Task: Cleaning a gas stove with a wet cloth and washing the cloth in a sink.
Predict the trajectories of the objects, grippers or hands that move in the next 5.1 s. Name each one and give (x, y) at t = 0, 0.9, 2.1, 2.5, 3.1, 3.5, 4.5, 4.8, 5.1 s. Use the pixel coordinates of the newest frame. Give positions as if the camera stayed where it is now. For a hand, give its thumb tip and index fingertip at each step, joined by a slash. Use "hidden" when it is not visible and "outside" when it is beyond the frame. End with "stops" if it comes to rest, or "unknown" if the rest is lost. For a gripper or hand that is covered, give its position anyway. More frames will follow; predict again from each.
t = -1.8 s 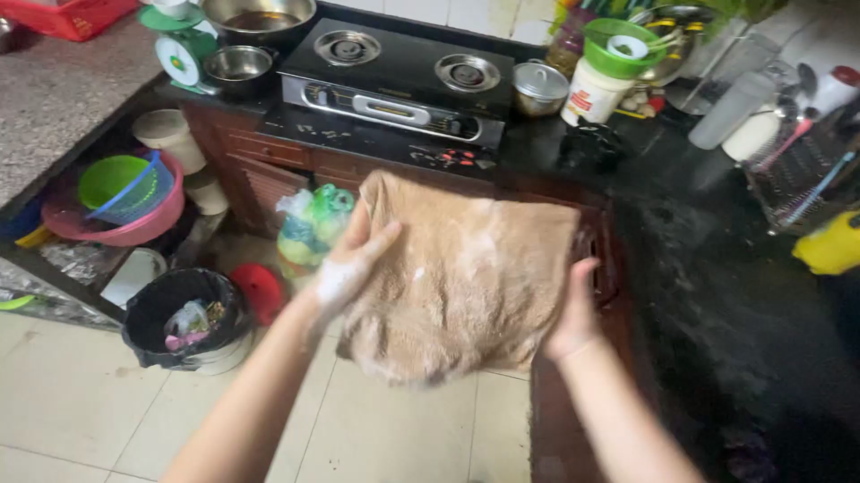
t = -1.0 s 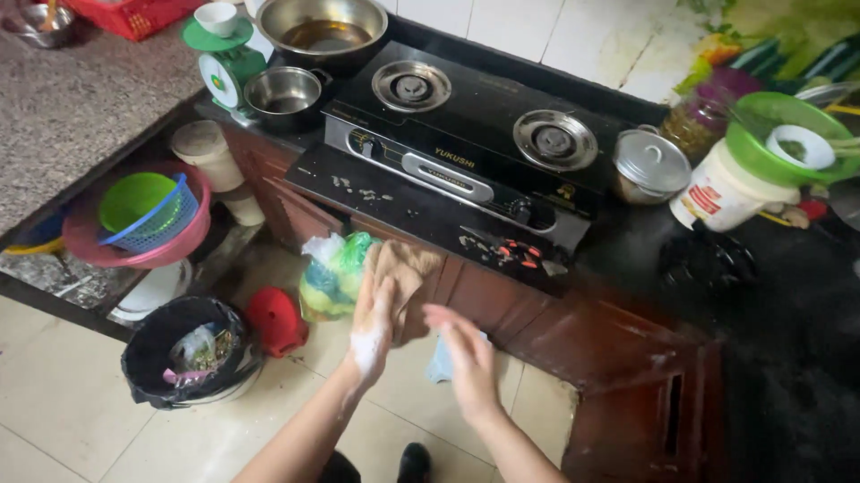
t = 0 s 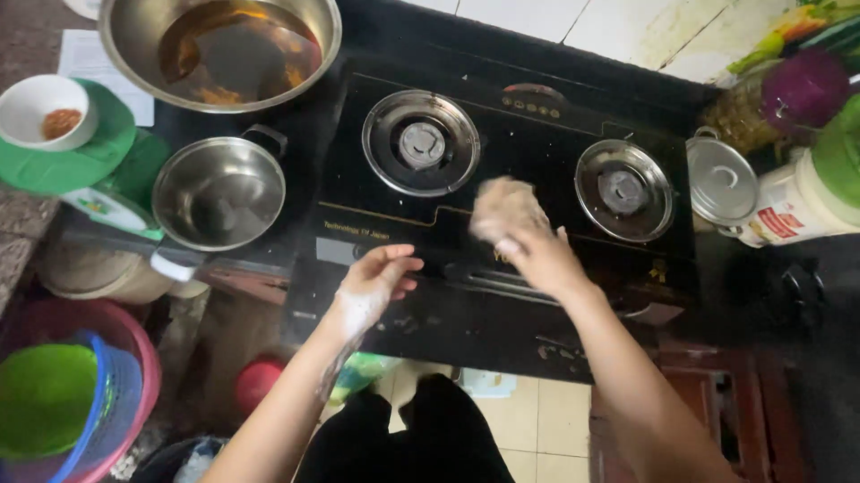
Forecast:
tan cleaning cloth: (508, 215) (503, 196) (313, 186) (319, 195) (411, 129) (472, 195) (439, 163) (351, 155) (397, 132)
left hand: (400, 262)/(409, 251) (381, 234)/(388, 228) (258, 243)/(265, 234) (262, 240)/(271, 231) (274, 238)/(287, 231) (333, 262)/(312, 221) (328, 279)/(310, 220) stops
right hand: (509, 241)/(511, 225) (490, 220)/(486, 213) (317, 216)/(298, 202) (315, 235)/(298, 219) (390, 118)/(392, 109) (455, 222)/(454, 199) (443, 168)/(426, 149) (345, 176)/(347, 174) (398, 147)/(390, 145)

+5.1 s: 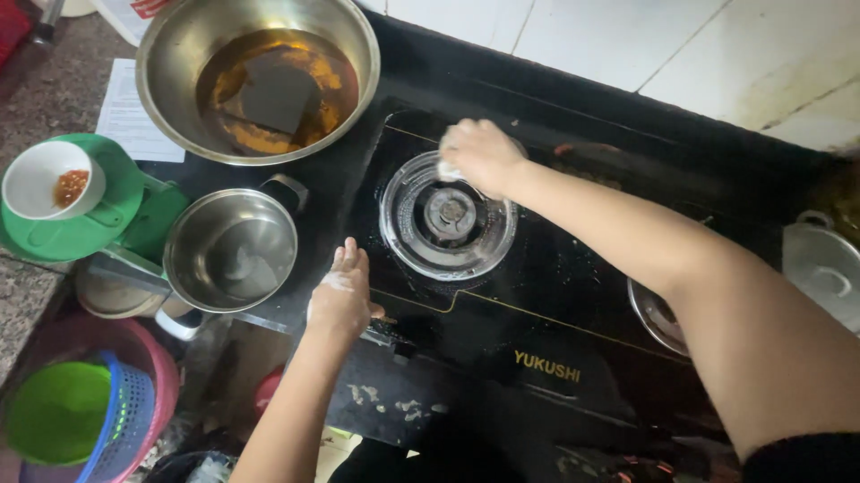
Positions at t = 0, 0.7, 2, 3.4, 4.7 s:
tan cleaning cloth: (460, 158) (533, 294) (597, 142) (685, 179) (654, 288)
left hand: (378, 318)/(361, 251) (381, 311)/(355, 248) (390, 308)/(359, 256) (374, 294)/(340, 244) (371, 265)/(335, 199)
right hand: (460, 176)/(451, 173) (513, 329)/(504, 305) (587, 144)/(583, 132) (704, 155)/(689, 165) (628, 294)/(624, 289)

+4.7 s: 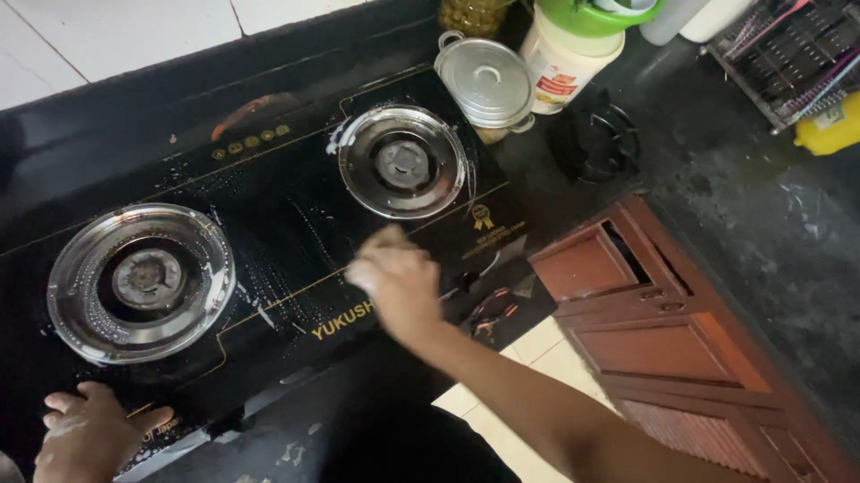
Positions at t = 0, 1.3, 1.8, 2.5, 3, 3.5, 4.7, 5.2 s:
tan cleaning cloth: (380, 255) (456, 163) (450, 154) (399, 140) (452, 235) (340, 197) (384, 250) (466, 231)
left hand: (171, 411)/(75, 385) (161, 444)/(73, 428) (158, 448)/(71, 428) (161, 446)/(76, 419) (164, 426)/(70, 398) (170, 430)/(84, 404) (182, 412)/(96, 380) (178, 409)/(93, 380)
right hand: (364, 277)/(356, 276) (455, 157)/(444, 139) (453, 157)/(443, 145) (407, 159)/(390, 148) (434, 218)/(436, 213) (341, 164)/(342, 170) (359, 224)/(356, 207) (436, 206)/(439, 191)

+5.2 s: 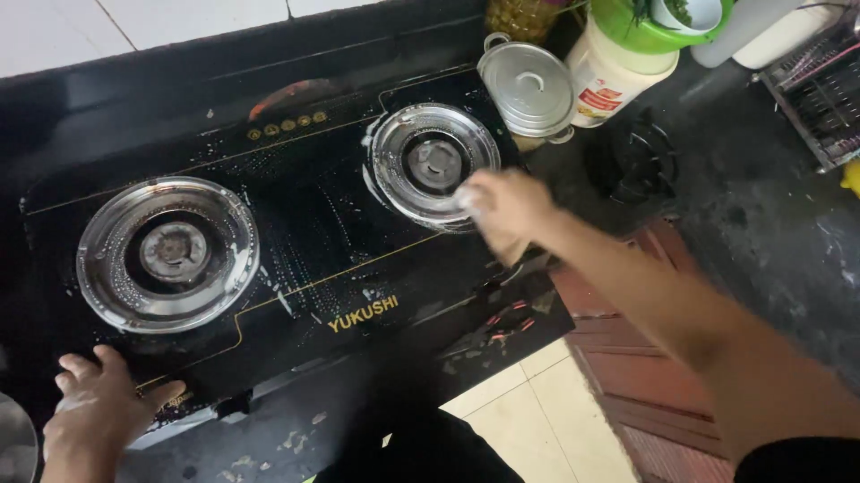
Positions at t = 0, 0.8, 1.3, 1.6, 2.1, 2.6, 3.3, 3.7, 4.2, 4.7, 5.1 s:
tan cleaning cloth: (497, 231) (470, 221) (477, 242) (333, 213) (326, 288) (357, 296) (546, 207) (435, 258) (450, 277) (521, 203) (490, 261)
left hand: (183, 382)/(95, 345) (198, 384)/(108, 339) (208, 372)/(119, 325) (206, 375)/(116, 334) (201, 375)/(116, 331) (207, 373)/(125, 327) (198, 393)/(134, 337) (211, 340)/(140, 312) (357, 332)/(321, 296) (415, 314)/(402, 271) (408, 306)/(394, 263)
right hand: (469, 201)/(473, 185) (466, 201)/(453, 194) (467, 253)/(487, 213) (338, 230)/(326, 199) (343, 294)/(320, 290) (371, 302)/(351, 283) (540, 196)/(538, 193) (438, 266)/(428, 250) (458, 291)/(448, 278) (515, 220)/(509, 194) (499, 273)/(495, 252)

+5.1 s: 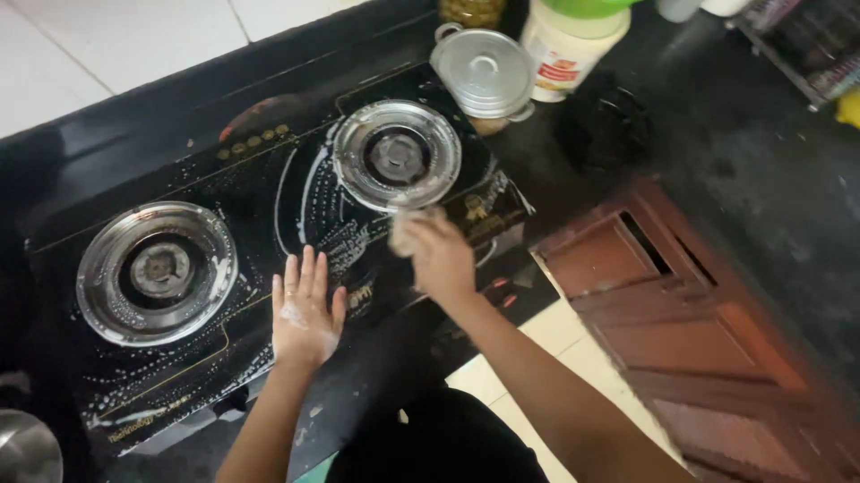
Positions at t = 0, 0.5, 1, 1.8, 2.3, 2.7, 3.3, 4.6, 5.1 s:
tan cleaning cloth: (413, 231) (638, 365) outside outside outside outside outside outside outside
left hand: (344, 292)/(321, 254) (482, 321)/(488, 296) outside outside outside outside outside outside outside
right hand: (424, 241)/(415, 220) (655, 352)/(627, 322) outside outside outside outside outside outside outside

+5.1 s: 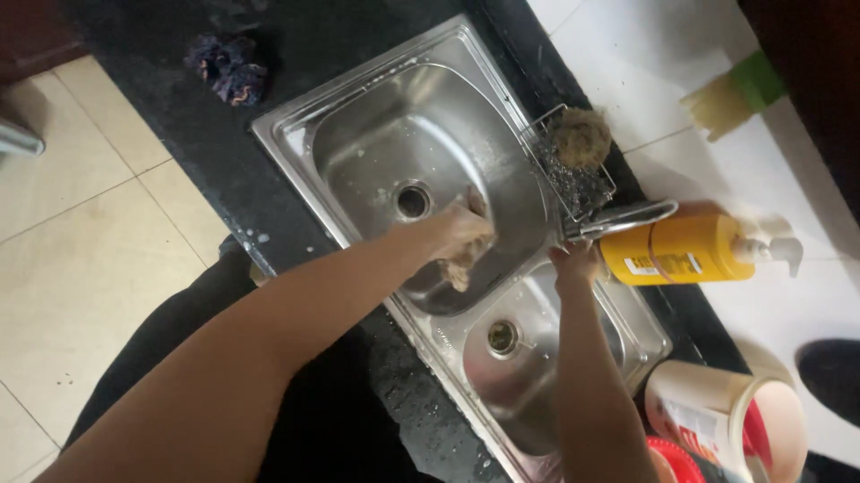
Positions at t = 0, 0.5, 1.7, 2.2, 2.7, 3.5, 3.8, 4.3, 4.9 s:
tan cleaning cloth: (465, 248) (512, 239) (472, 249) (503, 224) (455, 248) (466, 244) (446, 233) (437, 239) (471, 242)
left hand: (481, 233)/(484, 214) (513, 249)/(518, 246) (500, 231)/(510, 221) (512, 206)/(503, 211) (484, 220)/(517, 241) (505, 227)/(522, 234) (500, 233)/(513, 241) (484, 202)/(506, 239) (491, 235)/(496, 245)
right hand: (575, 241)/(577, 238) (580, 244)/(585, 233) (507, 254)/(508, 228) (512, 231)/(519, 214) (492, 244)/(495, 255) (525, 237)/(510, 241) (493, 234)/(496, 226) (486, 241)/(500, 233) (478, 245)/(491, 232)

